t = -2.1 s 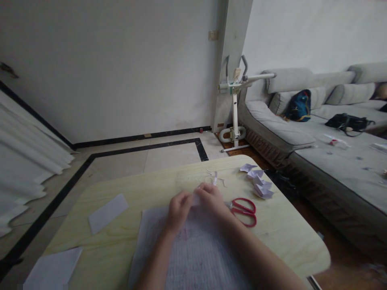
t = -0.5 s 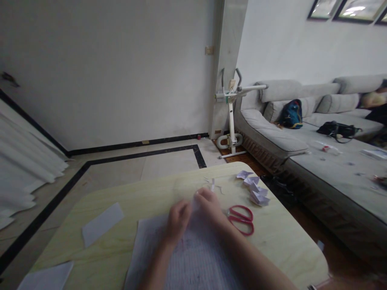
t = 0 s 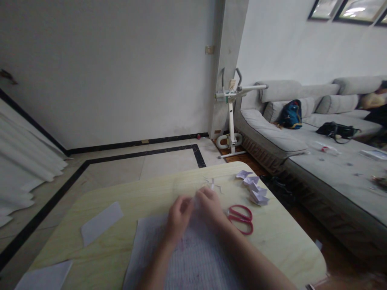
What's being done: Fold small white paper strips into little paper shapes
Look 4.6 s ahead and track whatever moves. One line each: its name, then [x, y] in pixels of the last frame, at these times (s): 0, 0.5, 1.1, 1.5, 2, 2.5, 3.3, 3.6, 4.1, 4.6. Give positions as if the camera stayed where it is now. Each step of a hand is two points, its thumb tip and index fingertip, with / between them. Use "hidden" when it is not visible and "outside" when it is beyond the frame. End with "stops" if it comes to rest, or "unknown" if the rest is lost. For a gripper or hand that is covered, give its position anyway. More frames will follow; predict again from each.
small folded white paper: [196, 204] [191, 198] [188, 197] [187, 198] [185, 201] [186, 201] [184, 198] stops
right hand: [198, 193]/[198, 198] [194, 194]/[191, 192] [192, 197]/[193, 196] [193, 197]/[194, 197] [193, 197]/[193, 199] [192, 197]/[193, 201] [191, 197]/[192, 202] [191, 197]/[192, 204] stops

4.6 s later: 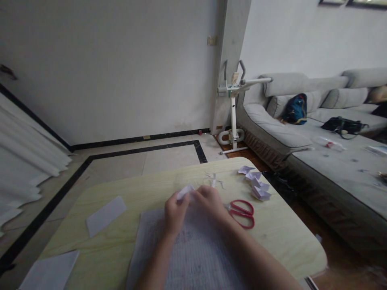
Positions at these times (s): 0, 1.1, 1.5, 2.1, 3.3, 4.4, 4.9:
small folded white paper: [185, 193] [186, 192] [188, 193] [189, 194] [190, 194] [192, 195] [196, 199]
left hand: [190, 194]/[189, 197] [190, 194]/[191, 197] [192, 195]/[193, 197] [194, 196]/[195, 198] [189, 193]/[191, 202] [192, 195]/[194, 198] [194, 198]/[196, 202]

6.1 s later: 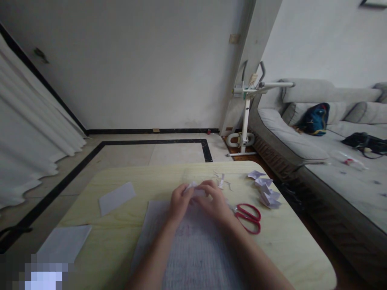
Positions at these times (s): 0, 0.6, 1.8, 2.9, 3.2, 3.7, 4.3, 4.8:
right hand: [198, 197]/[195, 190] [203, 190]/[201, 190] [204, 186]/[201, 192] [203, 189]/[200, 192] [203, 189]/[201, 193] stops

